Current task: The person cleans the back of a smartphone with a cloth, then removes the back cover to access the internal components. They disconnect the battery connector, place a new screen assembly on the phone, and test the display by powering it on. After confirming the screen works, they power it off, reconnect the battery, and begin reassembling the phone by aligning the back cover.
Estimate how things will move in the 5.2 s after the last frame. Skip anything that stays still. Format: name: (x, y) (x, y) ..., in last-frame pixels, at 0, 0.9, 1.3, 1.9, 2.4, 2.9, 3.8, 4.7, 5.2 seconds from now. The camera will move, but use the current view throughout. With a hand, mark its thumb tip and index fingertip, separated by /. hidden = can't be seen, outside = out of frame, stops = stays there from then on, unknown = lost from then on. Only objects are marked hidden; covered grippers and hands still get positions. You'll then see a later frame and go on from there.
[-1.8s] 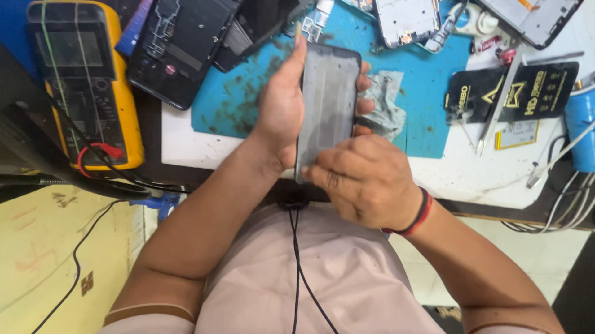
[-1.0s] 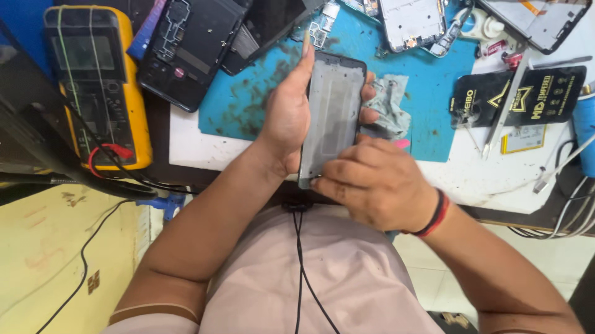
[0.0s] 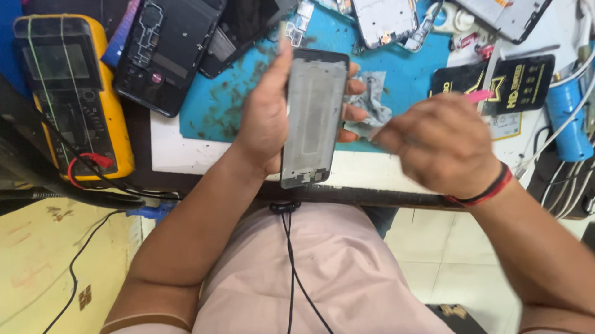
opened smartphone body: (314, 118) (297, 94) (314, 136) (302, 113) (306, 116) (290, 111) (318, 126) (304, 119) (278, 94)
grey cleaning cloth: (370, 104) (285, 132) (285, 213) (299, 185) (324, 108) (303, 164) (352, 52) (338, 102) (358, 121)
left hand: (279, 42)/(354, 65) (310, 132)/(298, 62) (326, 107)/(326, 76) (224, 91)/(328, 58) (246, 72)/(340, 67) (214, 65)/(319, 56) (323, 119)/(333, 83) (289, 117)/(323, 64) (212, 71)/(274, 35)
right hand: (382, 136)/(382, 131) (298, 157)/(300, 133) (323, 194)/(317, 182) (321, 192)/(313, 184) (322, 150)/(318, 135) (308, 184)/(293, 177) (353, 77)/(365, 72) (348, 106)/(357, 114) (368, 131)/(373, 126)

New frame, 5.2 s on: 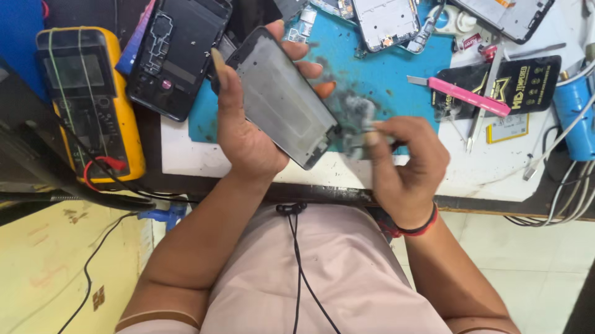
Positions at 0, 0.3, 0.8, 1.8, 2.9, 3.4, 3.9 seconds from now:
opened smartphone body: (277, 97) (278, 96) (279, 97) (297, 111) (314, 125) (315, 110) (285, 99)
grey cleaning cloth: (358, 122) (327, 147) (336, 148) (315, 175) (326, 149) (311, 163) (312, 190)
left hand: (212, 76)/(273, 40) (188, 74)/(270, 30) (176, 83)/(274, 35) (222, 78)/(311, 58) (257, 100)/(340, 76) (249, 76)/(344, 60) (194, 56)/(300, 36)
right hand: (368, 132)/(373, 127) (326, 148)/(329, 148) (334, 137)/(344, 141) (319, 160)/(308, 143) (327, 132)/(324, 123) (315, 158)/(307, 147) (317, 181)/(312, 171)

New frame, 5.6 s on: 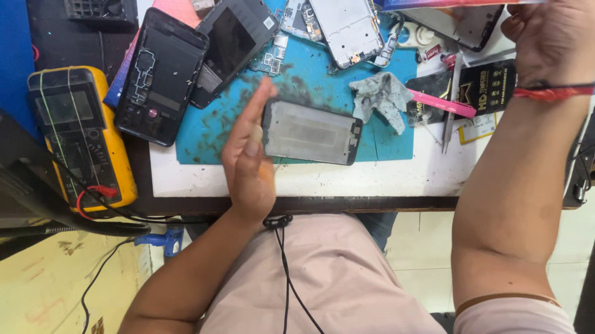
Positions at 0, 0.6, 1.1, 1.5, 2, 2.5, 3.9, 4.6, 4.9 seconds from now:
replacement screen with blue backing: hidden hidden (482, 94) (408, 143) (359, 87) (362, 83) (354, 86) (399, 122) (481, 121)
orange and blue screen package: (460, 4) (385, 68) (385, 22) stops
left hand: (248, 139)/(261, 91) (423, 87)/outside (358, 15)/outside (354, 126)/(373, 116) (313, 128)/(329, 109) (305, 130)/(325, 113) (292, 124)/(322, 118) (314, 142)/(343, 139) (292, 175)/(269, 95)
right hand: outside (414, 112)/(373, 96) (503, 139)/(510, 120) (458, 139)/(453, 116) (324, 160)/(338, 141) (325, 154)/(337, 148) (322, 158)/(324, 143) (378, 168)/(370, 92) (461, 170)/(469, 85)

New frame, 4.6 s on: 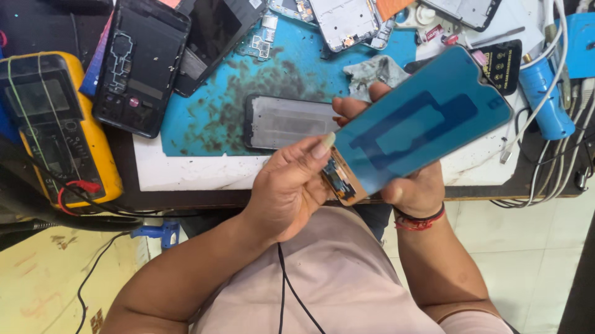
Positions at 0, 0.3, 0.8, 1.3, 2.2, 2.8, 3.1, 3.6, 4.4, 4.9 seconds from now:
opened smartphone body: (294, 123) (294, 123) (294, 133) (303, 141) (318, 173) (320, 174) (310, 168) (305, 161) (282, 141) (290, 137)
replacement screen with blue backing: (416, 123) (510, 124) (484, 129) (417, 141) (360, 172) (352, 171) (323, 166) (319, 159) (281, 138) (289, 134)
left hand: (320, 143)/(351, 139) (295, 177)/(270, 90) (289, 174)/(263, 71) (304, 204)/(301, 95) (324, 228)/(325, 122) (321, 232)/(327, 127) (321, 226)/(321, 122) (316, 218)/(312, 116) (254, 149)/(271, 77) (258, 117)/(268, 101)
right hand: (391, 177)/(383, 87) (485, 181)/(497, 80) (419, 190)/(487, 84) (369, 204)/(419, 100) (334, 214)/(363, 132) (339, 214)/(361, 133) (326, 220)/(338, 156) (322, 214)/(330, 154) (343, 181)/(324, 174) (337, 185)/(327, 176)

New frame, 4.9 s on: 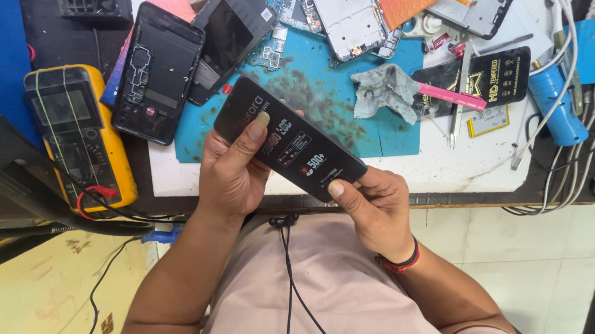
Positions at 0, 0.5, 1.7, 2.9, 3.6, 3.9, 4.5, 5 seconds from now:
opened smartphone body: (290, 141) (291, 141) (305, 141) (311, 129) (269, 142) (269, 139) (266, 138) (262, 136)
replacement screen with blue backing: (290, 139) (291, 141) (304, 139) (311, 127) hidden hidden hidden hidden
left hand: (260, 123)/(269, 108) (266, 130)/(274, 111) (294, 138)/(305, 124) (288, 121)/(283, 87) (272, 124)/(279, 78) (293, 134)/(275, 76) (274, 123)/(267, 77) (276, 124)/(264, 77)
right hand: (337, 187)/(328, 179) (356, 176)/(343, 153) (379, 158)/(351, 151) (373, 161)/(360, 142) (313, 198)/(334, 182) (314, 196)/(327, 178) (325, 185)/(326, 177) (321, 183)/(323, 175)

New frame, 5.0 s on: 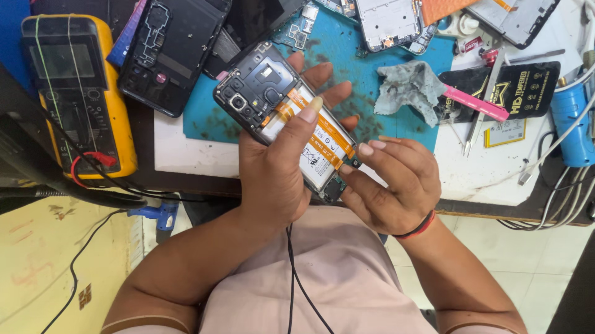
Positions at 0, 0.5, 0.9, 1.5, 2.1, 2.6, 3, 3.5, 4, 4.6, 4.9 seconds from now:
opened smartphone body: (287, 122) (288, 122) (285, 120) (283, 118) (281, 119) (285, 121) (290, 123) (286, 121) (347, 187) (360, 194) (361, 196)
left hand: (308, 110)/(297, 58) (309, 112)/(298, 62) (308, 110)/(295, 59) (304, 107)/(294, 57) (305, 112)/(291, 57) (314, 121)/(294, 60) (317, 124)/(296, 59) (319, 125)/(286, 56) (340, 189)/(351, 174) (372, 204)/(361, 202) (372, 206)/(360, 204)
right hand: (339, 176)/(345, 168) (333, 180)/(341, 166) (340, 174)/(345, 166) (341, 174)/(340, 164) (338, 181)/(340, 166) (333, 181)/(338, 168) (336, 178)/(356, 161) (377, 155)/(365, 147) (400, 181)/(393, 157) (398, 177)/(400, 150) (397, 175)/(402, 150)

